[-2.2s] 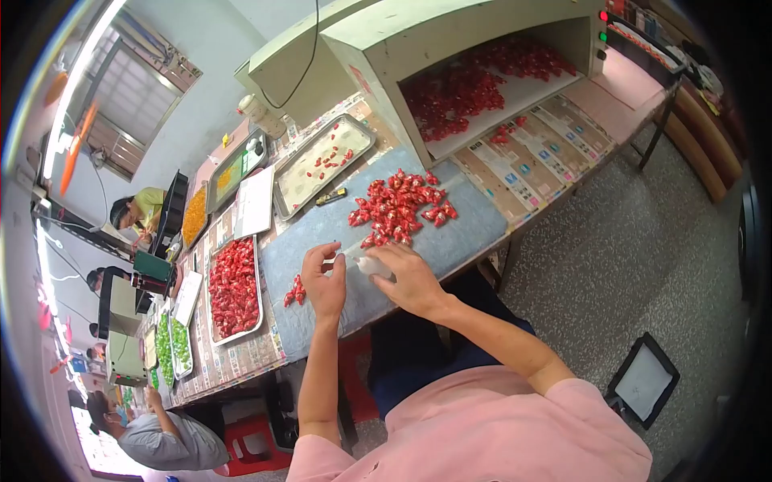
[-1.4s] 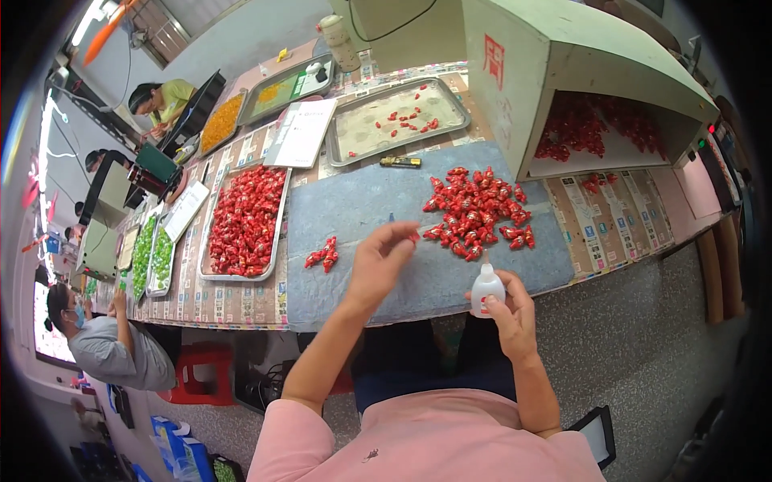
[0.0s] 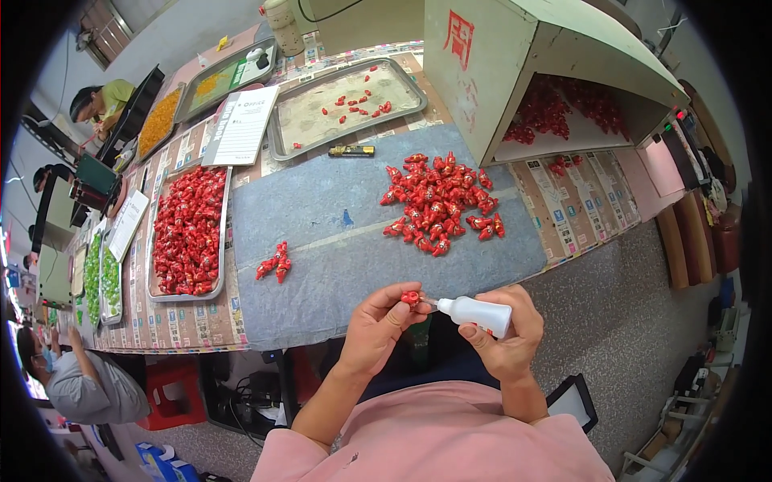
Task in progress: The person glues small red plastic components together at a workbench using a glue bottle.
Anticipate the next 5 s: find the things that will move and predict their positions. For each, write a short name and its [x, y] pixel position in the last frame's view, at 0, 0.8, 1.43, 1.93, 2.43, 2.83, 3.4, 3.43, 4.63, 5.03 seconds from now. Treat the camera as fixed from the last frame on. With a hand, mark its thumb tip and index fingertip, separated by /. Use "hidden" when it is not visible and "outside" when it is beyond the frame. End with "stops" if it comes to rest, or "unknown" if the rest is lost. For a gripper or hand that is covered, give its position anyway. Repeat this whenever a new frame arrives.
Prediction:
white glue bottle: [479, 315] [481, 318] [478, 325] [476, 324] [477, 323] [441, 280] [387, 263] stops
red plastic figurine body: [411, 298] [411, 299] [409, 300] [410, 301] [410, 302] [373, 303] [390, 329] [390, 329] [405, 332] [432, 321]
left hand: [404, 304]/[416, 285] [405, 306]/[414, 287] [404, 305]/[415, 288] [403, 305]/[416, 288] [403, 305]/[416, 288] [368, 314]/[366, 294] [381, 342]/[377, 317] [382, 343]/[380, 318] [394, 339]/[397, 321] [419, 326]/[422, 309]
right hand: [457, 325]/[482, 301] [457, 332]/[483, 305] [455, 338]/[480, 312] [454, 334]/[477, 310] [453, 335]/[479, 309] [424, 292]/[442, 269] [438, 260]/[444, 237] [458, 245]/[462, 227] [519, 189]/[515, 181] [481, 295]/[474, 284]

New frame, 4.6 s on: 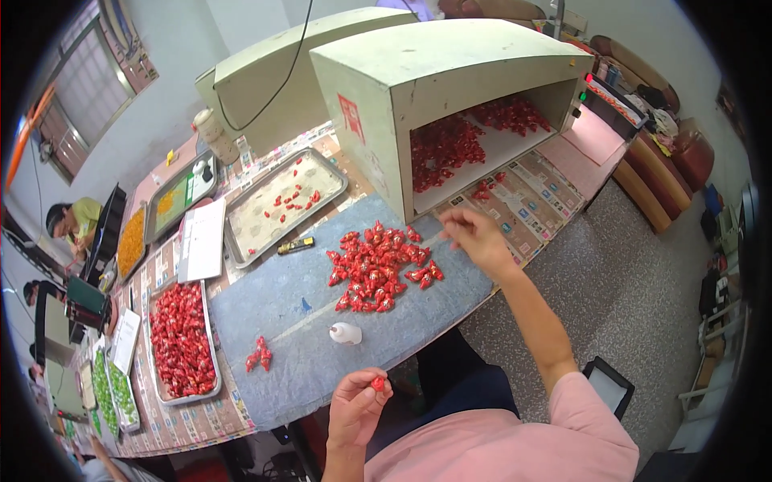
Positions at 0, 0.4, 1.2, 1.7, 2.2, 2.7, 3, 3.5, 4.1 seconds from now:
white glue bottle: [346, 333] [346, 333] [346, 333] [346, 333] [346, 333] [346, 333] [346, 333] [364, 342] [432, 342]
red plastic figurine body: [378, 384] [396, 369] [406, 372] [407, 375] [394, 379] [289, 356] stops
tiny red plastic piece: hidden [429, 334] [417, 370] [417, 376] [403, 378] hidden hidden hidden hidden
left hand: [370, 392]/[369, 377] [387, 376]/[385, 361] [405, 381]/[399, 366] [408, 385]/[400, 373] [393, 390]/[383, 378] [295, 363]/[286, 353] [282, 363]/[273, 353] [314, 354]/[308, 342] [343, 312]/[343, 296]
right hand: [446, 228]/[442, 222] [435, 334]/[426, 327] [424, 371]/[419, 362] [427, 373]/[421, 368] [412, 378]/[400, 366] [420, 370]/[412, 366] [405, 354]/[397, 344] [363, 355]/[356, 327] [425, 355]/[421, 323]

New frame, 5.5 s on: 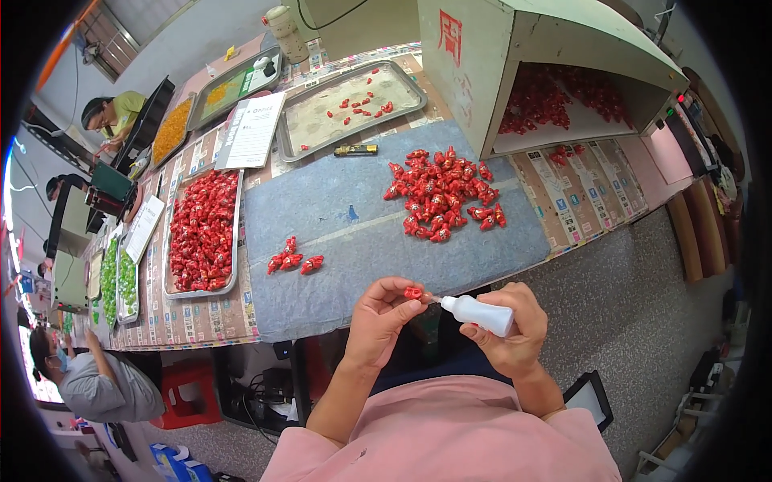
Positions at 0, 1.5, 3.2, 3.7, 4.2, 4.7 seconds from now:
white glue bottle: [480, 315] [479, 322] [407, 252] stops
red plastic figurine body: [414, 293] [416, 299] [415, 320] [435, 312] [442, 321] [445, 323]
tiny red plastic piece: hidden hidden hidden [478, 274] [451, 319] [452, 323]
left hand: [417, 305]/[410, 287] [421, 310]/[411, 293] [401, 322]/[406, 311] [422, 315]/[422, 298] [434, 328]/[430, 313] [436, 329]/[433, 317]
right hand: [460, 328]/[482, 302] [459, 335]/[479, 310] [529, 131]/[525, 124] [483, 280]/[477, 268] [458, 321]/[454, 313] [459, 321]/[453, 316]

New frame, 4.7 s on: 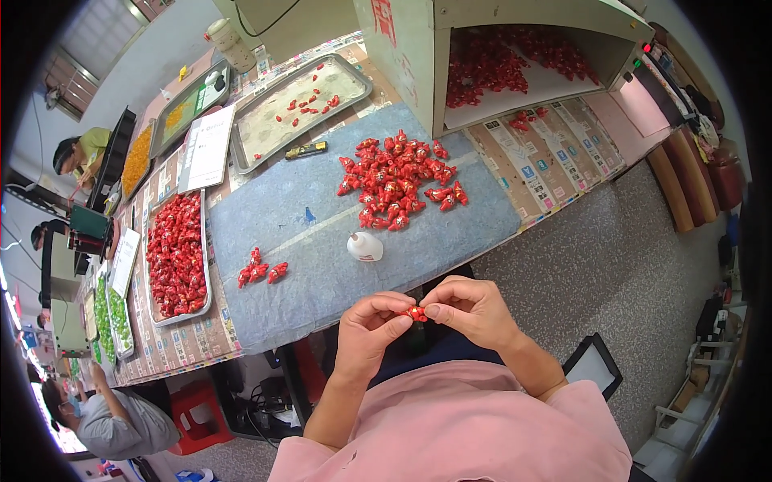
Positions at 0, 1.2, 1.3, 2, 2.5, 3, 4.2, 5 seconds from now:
white glue bottle: [365, 247] [365, 247] [365, 247] [365, 247] [366, 254] [439, 278] [464, 290] [465, 289]
red plastic figurine body: [416, 313] [409, 317] [409, 318] [297, 279] hidden hidden [289, 273] [289, 273]
left hand: [409, 321]/[403, 309] [403, 327]/[398, 314] [405, 329]/[400, 315] [301, 284]/[295, 277] [313, 269]/[308, 262] [342, 188]/[336, 172] [398, 280]/[394, 263] [402, 283]/[396, 264]
right hand: [430, 310]/[423, 305] [423, 321]/[422, 307] [423, 318]/[422, 308] [420, 303]/[414, 291] [360, 271]/[360, 234] [430, 289]/[435, 257] [445, 303]/[466, 276] [446, 303]/[467, 276]

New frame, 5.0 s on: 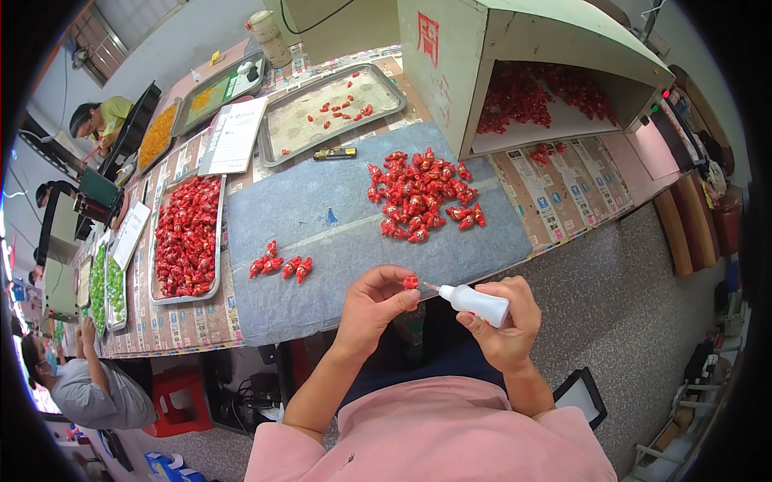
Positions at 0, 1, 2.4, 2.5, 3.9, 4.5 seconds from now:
white glue bottle: [478, 304] [476, 309] [394, 260] stops
red plastic figurine body: [410, 282] [411, 284] [390, 306] [391, 307] [424, 313] [433, 319]
left hand: [415, 293]/[411, 275] [416, 297]/[412, 278] [389, 321]/[384, 299] [390, 321]/[386, 300] [413, 319]/[418, 302] [424, 329]/[422, 314]
right hand: [458, 315]/[480, 292] [457, 319]/[478, 296] [468, 217]/[468, 199] [482, 201]/[481, 186] [452, 307]/[441, 302] [448, 312]/[442, 306]

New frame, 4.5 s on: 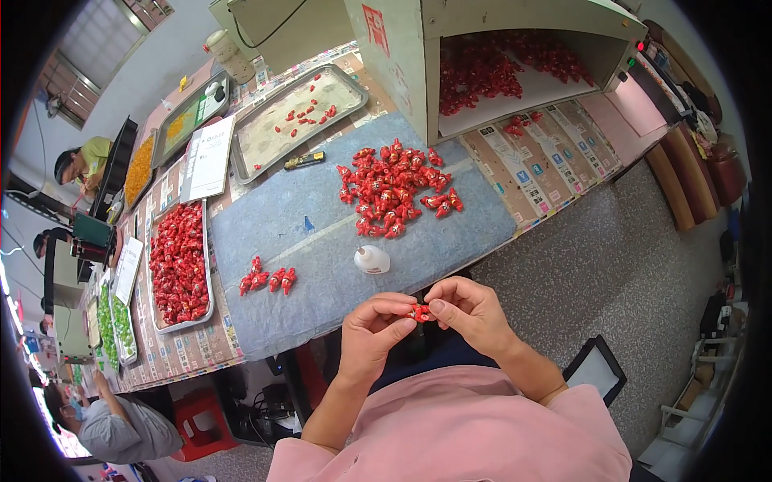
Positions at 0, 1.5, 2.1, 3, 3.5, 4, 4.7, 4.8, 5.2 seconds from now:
red plastic figurine body: [420, 313] [412, 320] [408, 319] [398, 319] [317, 270] [286, 262] [284, 263] [288, 266] [305, 273]
tiny red plastic piece: [428, 311] [419, 319] [416, 318] [407, 318] hidden hidden hidden hidden hidden
left hand: [412, 325]/[408, 310] [405, 331]/[400, 318] [400, 331]/[396, 318] [391, 328]/[382, 315] [314, 278]/[308, 269] [282, 272]/[277, 263] [285, 272]/[276, 254] [290, 273]/[278, 255] [306, 282]/[287, 263]
right hand: [433, 305]/[427, 299] [425, 321]/[426, 318] [422, 320]/[423, 317] [414, 320]/[413, 311] [425, 309]/[422, 302] [421, 287]/[419, 281] [377, 277]/[377, 244] stops

